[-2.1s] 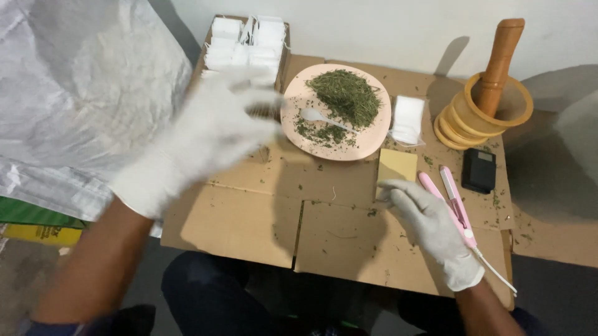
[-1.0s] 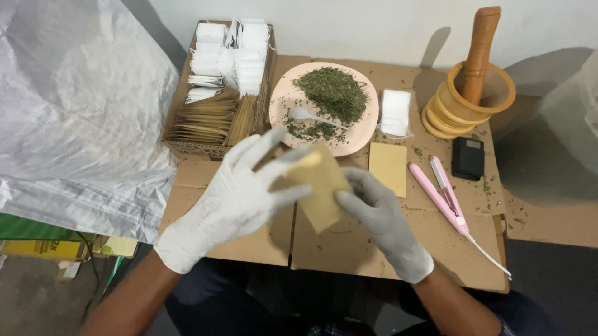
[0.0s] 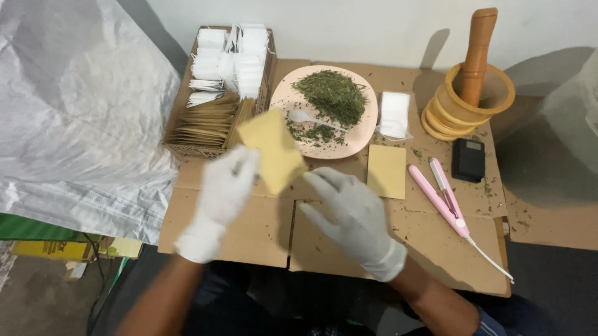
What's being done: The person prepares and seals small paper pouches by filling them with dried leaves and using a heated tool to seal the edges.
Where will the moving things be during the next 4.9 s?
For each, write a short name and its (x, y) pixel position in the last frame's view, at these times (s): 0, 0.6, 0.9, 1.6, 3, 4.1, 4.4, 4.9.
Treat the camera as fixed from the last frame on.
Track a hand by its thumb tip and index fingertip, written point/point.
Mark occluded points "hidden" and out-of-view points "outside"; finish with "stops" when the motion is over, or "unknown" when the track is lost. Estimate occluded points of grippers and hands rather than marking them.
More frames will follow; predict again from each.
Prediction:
brown paper envelope: (272, 150) (213, 98) (222, 105) (227, 115) (235, 124) hidden hidden hidden
left hand: (257, 151)/(255, 172) (202, 87)/(176, 92) (212, 94)/(189, 97) (221, 104)/(196, 110) (237, 114)/(227, 119) (242, 75)/(222, 108) (240, 79)/(228, 108) (193, 79)/(202, 76)
right hand: (304, 199)/(305, 175) (376, 212)/(372, 195) stops

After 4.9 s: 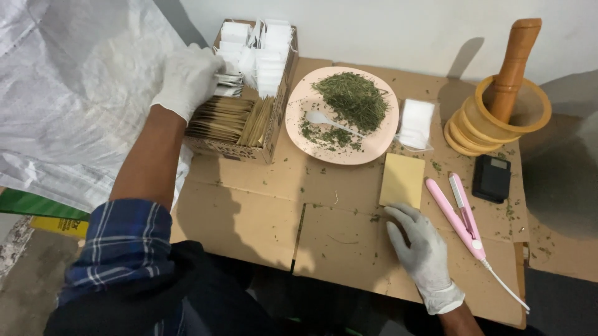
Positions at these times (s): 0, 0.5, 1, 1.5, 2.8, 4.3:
left hand: (212, 73)/(221, 70) (222, 95)/(230, 71) (221, 88)/(223, 86) (224, 98)/(228, 102) (220, 91)/(216, 97) (226, 70)/(232, 69)

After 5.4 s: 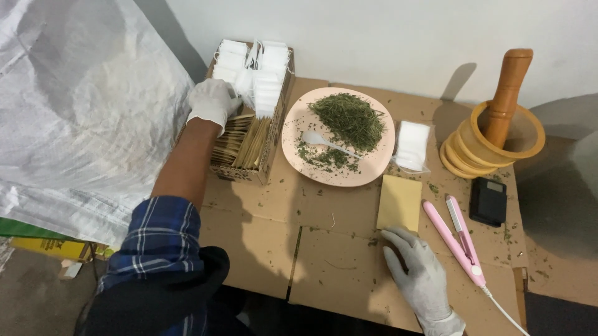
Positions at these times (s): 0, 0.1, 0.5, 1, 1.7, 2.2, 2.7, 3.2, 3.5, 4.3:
white tea bag pouch with string: hidden hidden hidden hidden hidden (219, 83) (321, 173) (367, 229) (365, 241) (357, 243)
left hand: (236, 101)/(232, 100) (240, 99)/(233, 99) (220, 101)/(232, 103) (213, 74)/(211, 86) (223, 98)/(228, 99) (211, 78)/(213, 85) (317, 184)/(319, 174) (362, 242)/(359, 239) (365, 254)/(384, 210) (350, 247)/(368, 235)
right hand: (388, 248)/(384, 231) (388, 249)/(384, 231) (388, 248)/(384, 231) (388, 249)/(384, 232) (387, 247)/(383, 230) (388, 248)/(384, 231) (401, 217)/(396, 201) (393, 229)/(379, 206) (382, 235)/(379, 226) (404, 233)/(399, 226)

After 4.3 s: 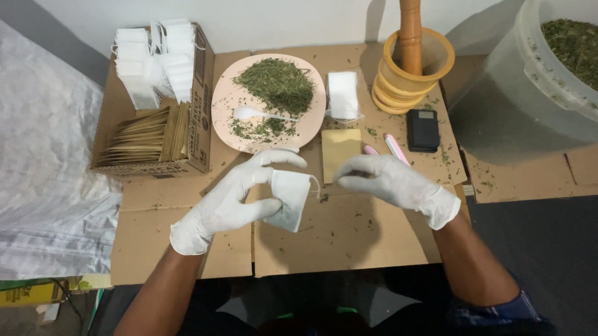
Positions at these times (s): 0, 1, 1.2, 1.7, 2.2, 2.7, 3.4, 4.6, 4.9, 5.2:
white tea bag pouch with string: (288, 200) (308, 200) (315, 201) (316, 207) (313, 196) (269, 160) (281, 173) (301, 192) stops
pink mini heat sealing iron: (394, 163) (394, 163) (394, 163) (394, 163) (394, 163) (399, 174) (394, 181) (335, 191) stops
left hand: (282, 205)/(298, 190) (313, 217)/(303, 205) (303, 199)/(293, 183) (307, 200)/(313, 192) (298, 182)/(306, 180) (255, 152)/(261, 146) (262, 160)/(272, 158) (286, 179)/(297, 170) (285, 179)/(297, 170) (281, 176)/(295, 169)
right hand: (339, 179)/(335, 175) (309, 190)/(304, 184) (321, 201)/(309, 187) (329, 200)/(311, 162) (326, 191)/(321, 165) (389, 198)/(419, 177) (392, 201)/(392, 167) (329, 202)/(327, 181) stops

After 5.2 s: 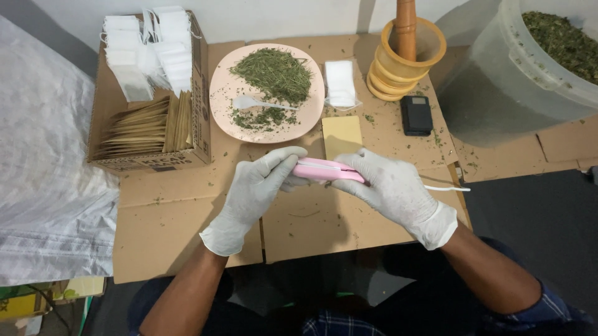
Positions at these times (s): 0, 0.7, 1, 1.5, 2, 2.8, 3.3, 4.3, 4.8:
white tea bag pouch with string: (311, 173) (315, 184) (315, 187) (315, 187) (313, 180) hidden hidden hidden hidden
pink mini heat sealing iron: (341, 173) (339, 182) (337, 184) (341, 181) (341, 181) (329, 172) stops
left hand: (294, 159)/(307, 151) (296, 158)/(299, 164) (299, 160)/(305, 160) (287, 166)/(301, 144) (313, 193)/(312, 165) (298, 183)/(300, 161) (300, 184)/(300, 161) (303, 184)/(305, 162) (302, 185)/(306, 163)
right hand: (336, 183)/(333, 164) (336, 191)/(329, 169) (335, 192)/(328, 169) (338, 192)/(334, 167) (339, 193)/(334, 170) (327, 186)/(320, 158) (327, 183)/(321, 164) stops

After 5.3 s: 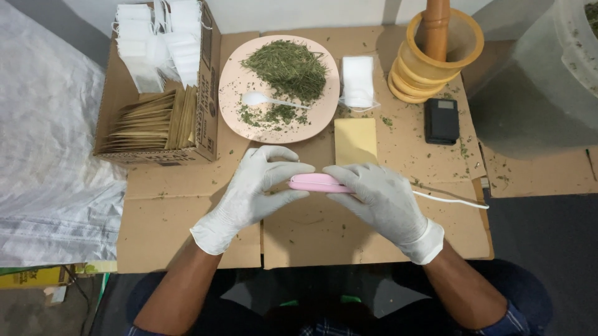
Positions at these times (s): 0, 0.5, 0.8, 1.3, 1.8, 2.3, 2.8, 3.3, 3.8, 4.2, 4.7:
white tea bag pouch with string: hidden hidden hidden (309, 180) (309, 172) (311, 176) (309, 178) (308, 178) (307, 178) (304, 169) (294, 157)
pink mini heat sealing iron: (337, 185) (336, 186) (332, 189) (337, 182) (340, 178) (339, 177) (338, 178) (338, 175) (340, 175) (349, 169) (420, 164)
left hand: (305, 195)/(309, 171) (306, 194)/(308, 171) (307, 194)/(308, 170) (306, 183)/(294, 133) (306, 172)/(302, 159) (306, 173)/(308, 168) (310, 179)/(309, 182) (312, 178)/(310, 183) (312, 178)/(310, 187) (303, 175)/(304, 180) (293, 164)/(292, 165)
right hand: (333, 193)/(326, 173) (330, 198)/(324, 176) (325, 201)/(319, 178) (329, 191)/(320, 177) (333, 181)/(324, 176) (329, 181)/(320, 174) (328, 182)/(319, 174) (330, 182)/(323, 168) (328, 183)/(324, 165) (339, 182)/(339, 154) (404, 171)/(423, 142)

